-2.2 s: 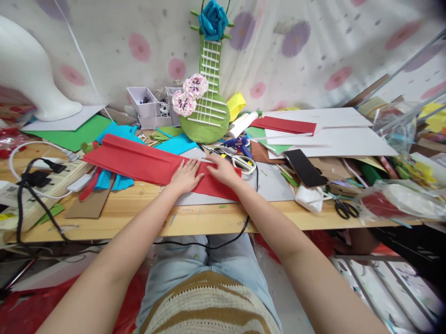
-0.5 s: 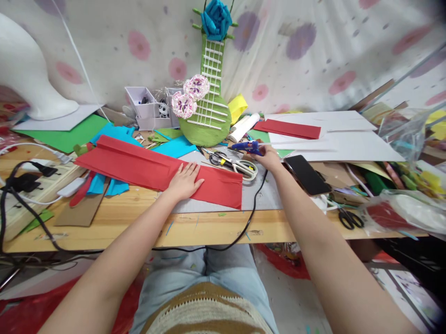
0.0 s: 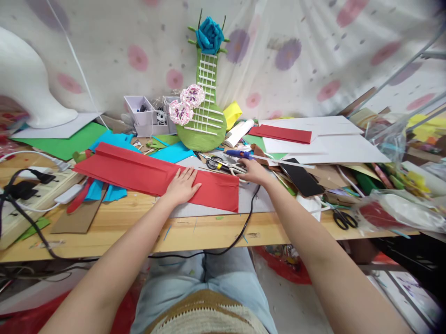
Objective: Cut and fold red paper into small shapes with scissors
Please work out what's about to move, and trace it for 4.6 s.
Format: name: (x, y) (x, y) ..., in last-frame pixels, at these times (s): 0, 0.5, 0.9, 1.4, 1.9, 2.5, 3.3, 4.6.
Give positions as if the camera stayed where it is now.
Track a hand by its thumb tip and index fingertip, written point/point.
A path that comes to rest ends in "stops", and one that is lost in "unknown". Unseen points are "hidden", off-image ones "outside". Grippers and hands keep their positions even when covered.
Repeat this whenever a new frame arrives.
blue hot glue gun: (241, 154) (240, 151) (244, 144) (245, 148) stops
right hand: (237, 175)/(237, 162) (237, 173)/(235, 163) (240, 168)/(237, 158) (238, 180)/(237, 179) (245, 163)/(245, 162) (198, 185)/(199, 173) (207, 183)/(210, 168) (210, 190)/(220, 174)

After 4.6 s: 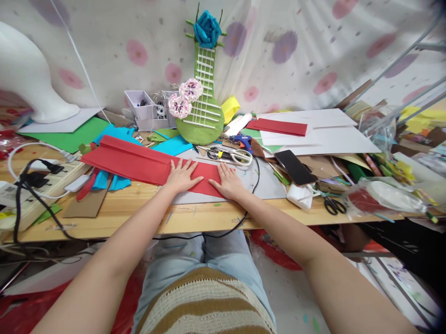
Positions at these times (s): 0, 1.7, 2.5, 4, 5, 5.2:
long red crepe paper sheet: (159, 167) (210, 180) (215, 182) (216, 182) (208, 181) (207, 182)
left hand: (203, 176)/(197, 162) (199, 176)/(198, 165) (149, 179)/(148, 177) (157, 179)/(156, 180) (204, 170)/(200, 161) (197, 169)/(189, 161)
right hand: (208, 180)/(218, 165) (237, 159)/(239, 154) (177, 184)/(177, 184) (195, 176)/(192, 164) (202, 172)/(199, 162) (200, 173)/(199, 162)

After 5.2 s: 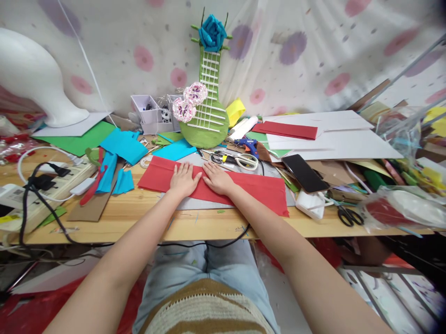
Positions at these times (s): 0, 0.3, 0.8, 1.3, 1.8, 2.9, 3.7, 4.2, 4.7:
left hand: (200, 173)/(192, 164) (191, 171)/(181, 162) (179, 168)/(165, 160) (176, 168)/(160, 159) (179, 179)/(178, 168) (201, 176)/(198, 166) (182, 172)/(170, 160) (182, 172)/(174, 158) unknown
right hand: (203, 178)/(203, 166) (203, 178)/(203, 166) (202, 178)/(202, 166) (199, 179)/(202, 166) (196, 184)/(202, 166) (197, 184)/(203, 166) (197, 182)/(201, 165) (246, 172)/(246, 173) (255, 178)/(255, 175)

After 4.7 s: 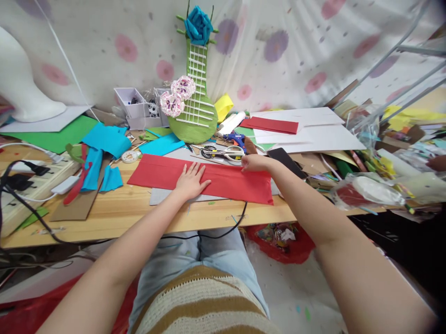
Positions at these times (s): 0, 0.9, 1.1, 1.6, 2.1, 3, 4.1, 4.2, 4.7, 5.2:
long red crepe paper sheet: (201, 178) (173, 167) (171, 168) (171, 172) (174, 174) (182, 176) stops
right hand: (243, 171)/(243, 169) (179, 136)/(179, 145) (173, 146)/(174, 151) (185, 155)/(188, 151) (193, 157)/(191, 157) (206, 162)/(207, 164) (208, 164)/(209, 162) (210, 166)/(210, 162) (209, 173)/(209, 167) (214, 171)/(209, 165)

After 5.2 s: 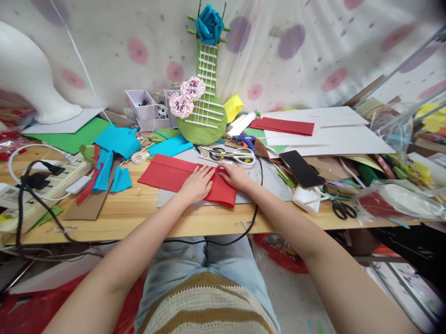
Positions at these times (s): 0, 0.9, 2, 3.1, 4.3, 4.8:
left hand: (211, 182)/(214, 170) (218, 191)/(215, 172) (220, 202)/(214, 172) (221, 186)/(215, 171) (226, 195)/(216, 170) (226, 195)/(216, 171)
right hand: (222, 174)/(217, 167) (221, 174)/(215, 170) (218, 182)/(219, 169) (218, 192)/(220, 169) (222, 214)/(218, 177) (223, 181)/(222, 166)

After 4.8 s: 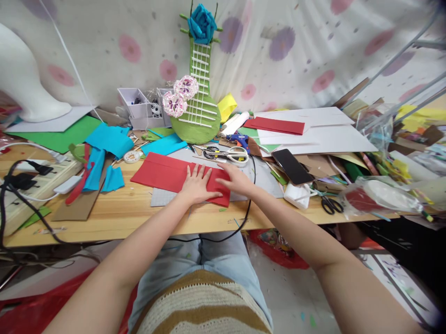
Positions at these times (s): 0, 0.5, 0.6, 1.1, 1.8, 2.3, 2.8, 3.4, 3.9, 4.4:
long red crepe paper sheet: (182, 177) (184, 180) (183, 179) (180, 171) (186, 156) (183, 155) (187, 165) (175, 156) (189, 179) (189, 181)
left hand: (220, 193)/(210, 170) (179, 169)/(175, 154) (175, 168)/(171, 155) (172, 164)/(168, 154) (165, 146)/(149, 141) (162, 151)/(166, 146) (164, 147)/(146, 139) (158, 140)/(158, 136) (174, 163)/(169, 157) (175, 162)/(175, 163)
right hand: (216, 180)/(216, 165) (192, 165)/(192, 162) (193, 169)/(193, 165) (190, 162)/(194, 159) (190, 139)/(196, 138) (191, 145)/(195, 145) (189, 141)/(194, 143) (204, 129)/(205, 129) (205, 167)/(208, 160) (209, 169)/(210, 166)

